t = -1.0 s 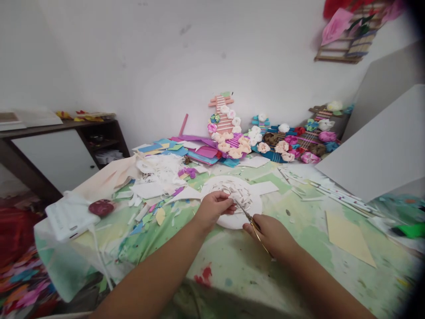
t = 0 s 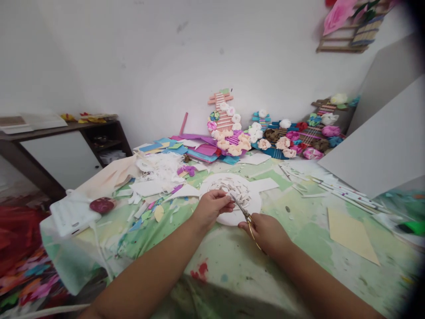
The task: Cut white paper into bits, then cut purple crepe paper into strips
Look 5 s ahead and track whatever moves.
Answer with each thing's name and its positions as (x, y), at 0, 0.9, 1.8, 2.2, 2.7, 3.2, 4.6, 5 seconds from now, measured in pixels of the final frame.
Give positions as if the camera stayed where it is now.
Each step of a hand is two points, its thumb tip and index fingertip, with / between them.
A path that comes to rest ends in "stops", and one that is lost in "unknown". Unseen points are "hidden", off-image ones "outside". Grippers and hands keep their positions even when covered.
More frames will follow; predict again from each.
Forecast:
gold-handled scissors: (248, 219) (253, 217) (252, 212) (248, 216) (249, 216) (269, 200) (254, 172) (249, 210)
small white paper scrap: (232, 198) hidden hidden hidden (230, 196) (247, 211) hidden hidden
left hand: (233, 198)/(230, 198) (265, 253)/(258, 209) (265, 236)/(257, 207) (235, 190)/(234, 189) (229, 193)/(226, 192) (246, 210)/(245, 201) (228, 195)/(228, 181) (255, 222)/(254, 199)
right hand: (242, 223)/(253, 232) (246, 218)/(246, 224) (246, 217)/(247, 226) (246, 219)/(254, 226) (250, 221)/(256, 228) (250, 210)/(258, 212) (247, 184)/(250, 185) (248, 218)/(243, 207)

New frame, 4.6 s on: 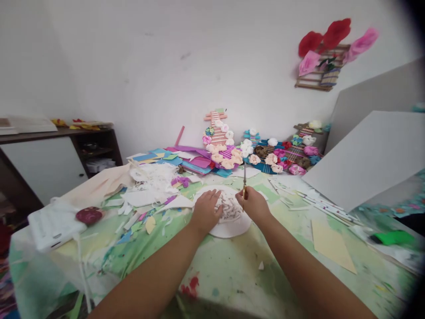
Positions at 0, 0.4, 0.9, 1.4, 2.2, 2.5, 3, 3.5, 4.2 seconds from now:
gold-handled scissors: (245, 184) (240, 219) (208, 197) (181, 196) (226, 205) (230, 197) (231, 198) (229, 200) (244, 207)
left hand: (220, 206)/(221, 192) (246, 231)/(245, 209) (216, 199)/(216, 201) (192, 194)/(188, 193) (226, 214)/(226, 216) (223, 210)/(219, 224) (221, 207)/(217, 220) (224, 208)/(221, 220) (241, 236)/(239, 231)
right hand: (239, 195)/(241, 197) (239, 228)/(235, 217) (259, 220)/(252, 213) (246, 210)/(237, 204) (235, 213)/(231, 222) (240, 213)/(235, 221) (244, 209)/(240, 218) (233, 214)/(235, 223) (257, 209)/(255, 221)

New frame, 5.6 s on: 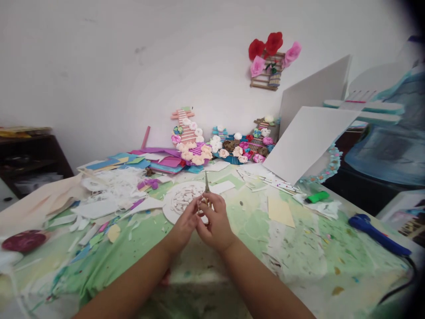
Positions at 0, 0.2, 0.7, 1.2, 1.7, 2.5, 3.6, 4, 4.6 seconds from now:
gold-handled scissors: (207, 195) (204, 195) (195, 201) (204, 204) (261, 181) (287, 205) (256, 189) (245, 196) (207, 212)
tapered white paper piece: (150, 204) (150, 204) (150, 204) (150, 204) (150, 204) (150, 204) (152, 202) (145, 186) (186, 192)
left hand: (198, 213)/(203, 197) (199, 208)/(200, 198) (197, 207)/(197, 205) (204, 213)/(203, 207) (203, 215)/(206, 212) (208, 229)/(209, 229) (146, 208)/(143, 205) (147, 194)/(144, 198) (180, 198)/(183, 208)
right hand: (199, 219)/(195, 206) (195, 223)/(191, 213) (197, 219)/(191, 212) (202, 213)/(204, 204) (259, 184)/(261, 180) (279, 210)/(287, 211) (274, 188)/(249, 190) (242, 205)/(238, 196) (200, 223)/(200, 208)

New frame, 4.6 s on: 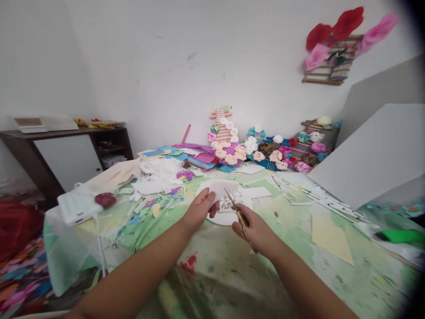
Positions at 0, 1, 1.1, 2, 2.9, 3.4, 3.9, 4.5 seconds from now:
gold-handled scissors: (239, 214) (233, 218) (235, 216) (238, 213) (239, 216) (276, 207) (284, 205) (260, 198)
tapered white paper piece: (220, 189) (196, 182) (196, 183) (221, 200) (222, 204) (247, 192) (252, 206) (237, 202)
left hand: (215, 194)/(216, 204) (208, 190)/(205, 190) (209, 191)/(207, 190) (229, 205)/(230, 211) (230, 206)/(234, 218) (260, 194)/(256, 211) (253, 220)/(245, 226) (240, 197)/(240, 197)
right hand: (232, 224)/(231, 208) (228, 231)/(228, 217) (229, 228)/(228, 218) (232, 220)/(229, 211) (232, 217)/(230, 221) (274, 203)/(264, 212) (264, 209)/(273, 203) (245, 200)/(252, 197)

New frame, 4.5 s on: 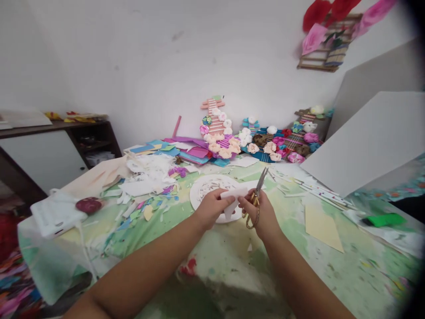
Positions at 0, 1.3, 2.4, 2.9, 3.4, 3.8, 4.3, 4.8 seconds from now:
gold-handled scissors: (256, 195) (235, 207) (231, 205) (248, 194) (309, 218) outside outside (232, 182)
tapered white paper piece: (232, 199) (222, 195) (218, 199) (219, 197) (220, 200) (221, 202) (217, 199) (209, 192)
left hand: (236, 196)/(235, 194) (225, 193)/(226, 195) (222, 192)/(221, 194) (218, 196)/(221, 191) (218, 199)/(222, 194) (218, 202)/(223, 195) (216, 198)/(219, 190) (205, 188)/(206, 183)
right hand: (241, 197)/(248, 194) (228, 206)/(233, 215) (225, 205)/(233, 218) (241, 195)/(238, 198) (282, 220)/(292, 221) outside outside (223, 184)/(232, 186)

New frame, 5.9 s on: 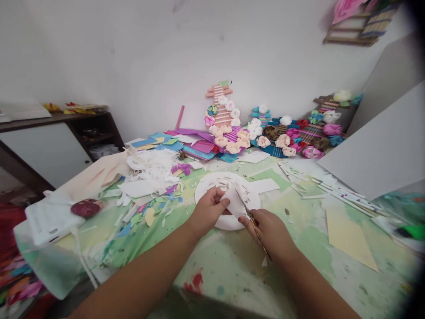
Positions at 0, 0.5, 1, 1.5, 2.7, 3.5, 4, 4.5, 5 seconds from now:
gold-handled scissors: (251, 218) (252, 220) (251, 217) (273, 204) (239, 179) (248, 184) (246, 206) (242, 212) (240, 210)
tapered white paper piece: (234, 202) (236, 205) (233, 205) (243, 221) (214, 192) (211, 186) (213, 180) (224, 188) (220, 190)
left hand: (233, 199)/(228, 198) (234, 201)/(228, 201) (228, 197)/(226, 195) (243, 215)/(239, 212) (208, 187)/(205, 184) (210, 185)/(208, 183) (209, 183)/(203, 184) (226, 196)/(220, 194) (228, 200)/(223, 199)
right hand: (242, 217)/(251, 227) (242, 221)/(254, 232) (244, 225)/(249, 226) (253, 208)/(263, 204) (230, 190)/(235, 180) (238, 185)/(242, 185) (238, 210)/(242, 210) (233, 213)/(240, 220) (232, 212)/(238, 221)

